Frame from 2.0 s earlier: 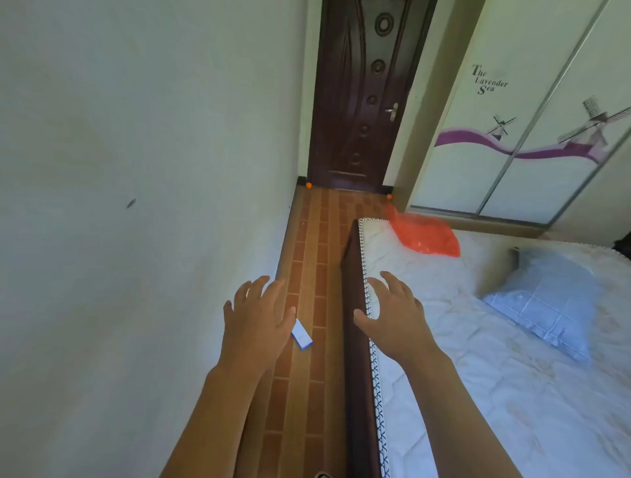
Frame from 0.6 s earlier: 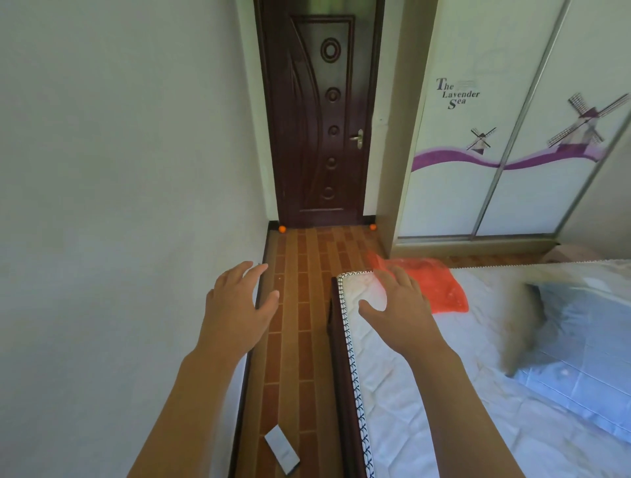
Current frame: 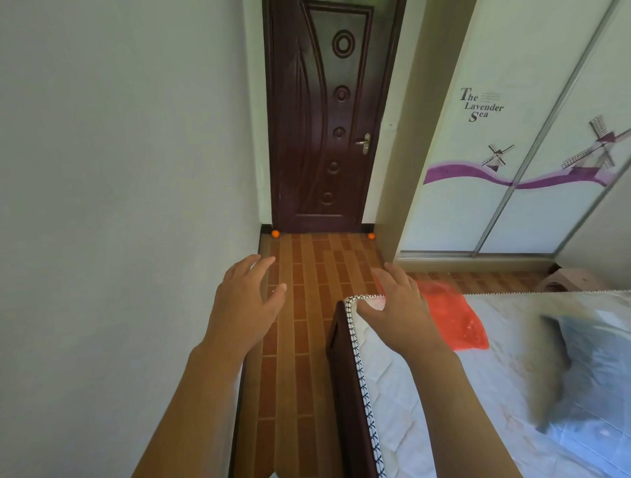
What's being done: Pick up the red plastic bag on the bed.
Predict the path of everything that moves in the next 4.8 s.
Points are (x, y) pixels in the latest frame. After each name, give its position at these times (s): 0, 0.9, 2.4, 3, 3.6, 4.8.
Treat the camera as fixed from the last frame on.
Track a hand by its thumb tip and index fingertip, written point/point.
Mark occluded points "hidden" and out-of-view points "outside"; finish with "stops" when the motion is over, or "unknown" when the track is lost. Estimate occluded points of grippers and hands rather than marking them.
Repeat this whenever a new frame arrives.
left hand: (286, 283)/(272, 258) (267, 206)/(255, 195) (323, 137)/(320, 131) (352, 134)/(352, 129) (387, 127)/(390, 123) (450, 149)/(465, 147)
right hand: (360, 299)/(372, 268) (315, 211)/(322, 196) (346, 142)/(356, 141) (369, 141)/(379, 141) (403, 138)/(415, 138) (446, 160)/(462, 163)

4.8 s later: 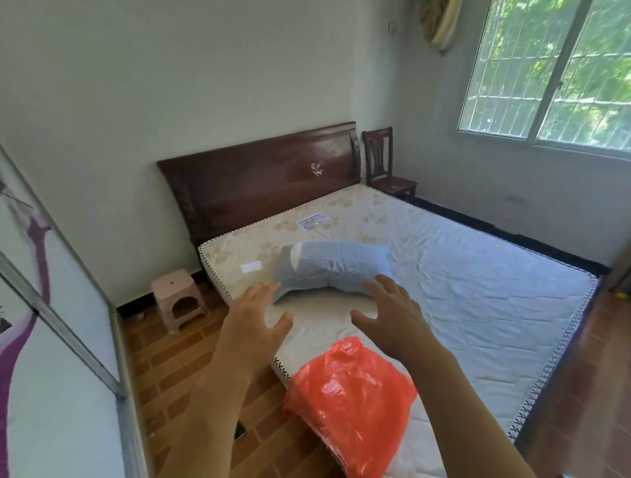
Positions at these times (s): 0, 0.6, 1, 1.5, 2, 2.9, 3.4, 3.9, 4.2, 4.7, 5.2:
red plastic bag: (352, 402) (352, 402) (352, 402) (352, 402) (352, 402) (351, 382) (347, 361) (328, 346) (301, 339) (239, 316) (189, 303)
left hand: (290, 309)/(279, 281) (372, 287)/(363, 264) (339, 273)/(336, 259) (320, 317)/(321, 306) (310, 393)/(308, 366) (298, 392)/(297, 388) (304, 355)/(303, 354) (290, 323)/(290, 313) (259, 317)/(263, 310) (197, 280)/(200, 274) (138, 298)/(135, 293)
right hand: (353, 309)/(362, 280) (424, 305)/(439, 284) (388, 299)/(407, 285) (353, 344)/(373, 336) (346, 421)/(379, 414) (362, 445)/(376, 437) (381, 401)/(388, 394) (372, 360)/(375, 340) (351, 331)/(343, 316) (287, 277)/(282, 278) (225, 264)/(223, 264)

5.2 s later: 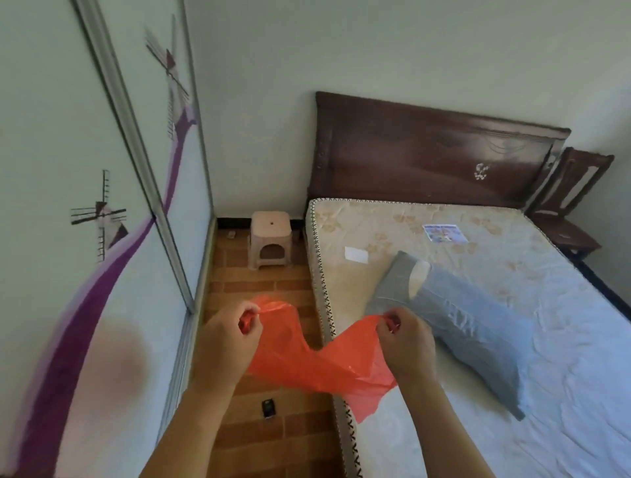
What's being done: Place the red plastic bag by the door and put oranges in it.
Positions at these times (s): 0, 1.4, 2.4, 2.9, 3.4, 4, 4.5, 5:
red plastic bag: (317, 363) outside hidden hidden hidden hidden outside outside
right hand: (384, 324)/(381, 324) outside unknown

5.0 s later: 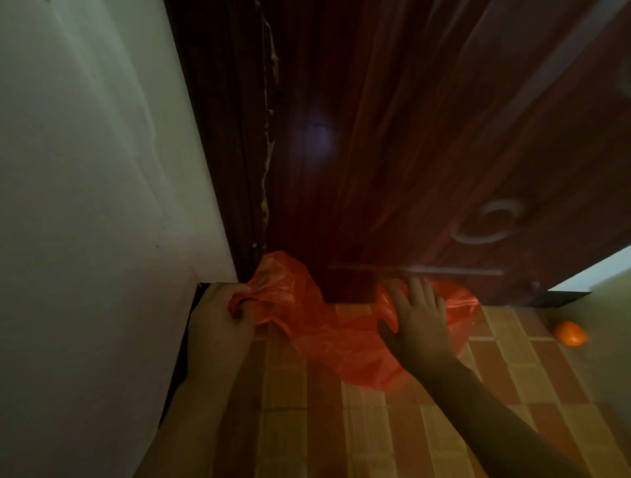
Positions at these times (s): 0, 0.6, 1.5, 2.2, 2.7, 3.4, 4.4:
red plastic bag: (340, 335) (328, 323) (392, 359) (373, 354) (351, 376) (331, 398) (317, 393)
left hand: (244, 309)/(252, 292) (251, 304)/(250, 299) (335, 334)/(336, 323) (312, 354)/(331, 320) (317, 353)/(298, 298) (294, 374)/(282, 318) (294, 394)/(282, 340)
right hand: (381, 325)/(387, 282) (350, 355)/(339, 348) (411, 374)/(406, 372) (394, 397)/(383, 393) (379, 474)/(366, 466) (334, 373)/(311, 325) (322, 398)/(332, 335)

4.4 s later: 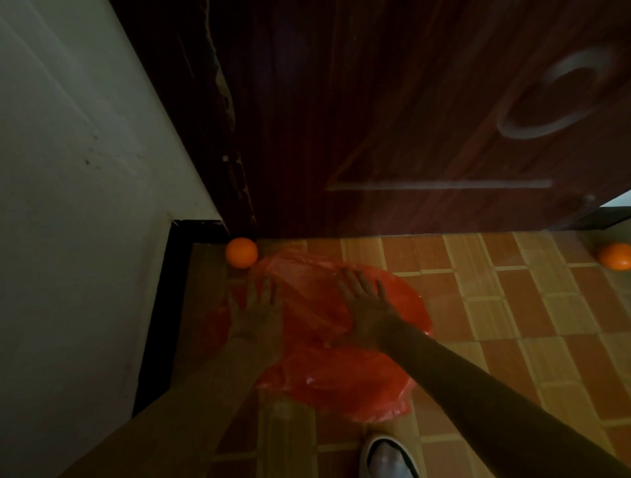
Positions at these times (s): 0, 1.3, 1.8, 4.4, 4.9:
red plastic bag: (320, 335) (331, 352) (326, 371) hidden (318, 341)
small round orange: (242, 253) (242, 253) (242, 253) (270, 303) (298, 356)
left hand: (294, 338)/(276, 280) (285, 346)/(292, 312) (262, 400)/(284, 335) unknown
right hand: (326, 340)/(336, 271) (295, 420)/(283, 393) (353, 376)/(349, 314) (265, 323)/(263, 283) (322, 326)/(320, 290)

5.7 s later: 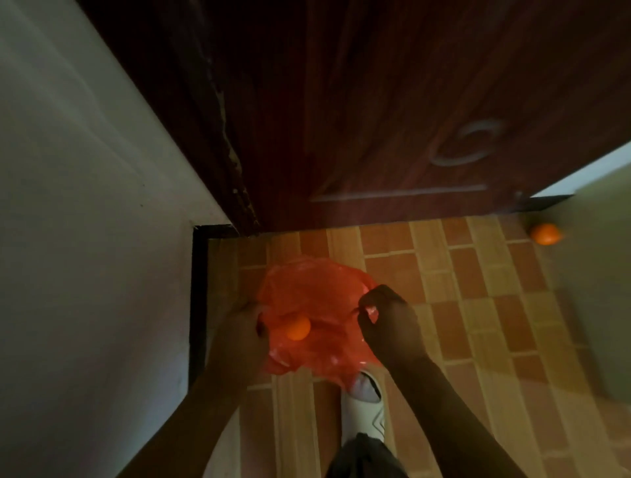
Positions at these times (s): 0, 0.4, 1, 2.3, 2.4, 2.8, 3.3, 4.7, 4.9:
red plastic bag: (317, 315) (383, 341) outside outside outside outside (595, 266) (541, 277) (531, 282)
small round orange: (297, 327) (350, 346) (616, 351) outside outside outside (560, 279) (530, 283) (530, 283)
left hand: (268, 322)/(270, 319) (302, 343)/(311, 313) (565, 318)/(577, 290) outside outside (623, 248)/outside (565, 253)/(580, 248) (553, 260)/(572, 260) (530, 270)/(532, 252)
right hand: (368, 319)/(362, 313) (475, 382)/(475, 367) outside outside outside outside (622, 278)/outside (528, 294)/(565, 263) (520, 302)/(555, 272)

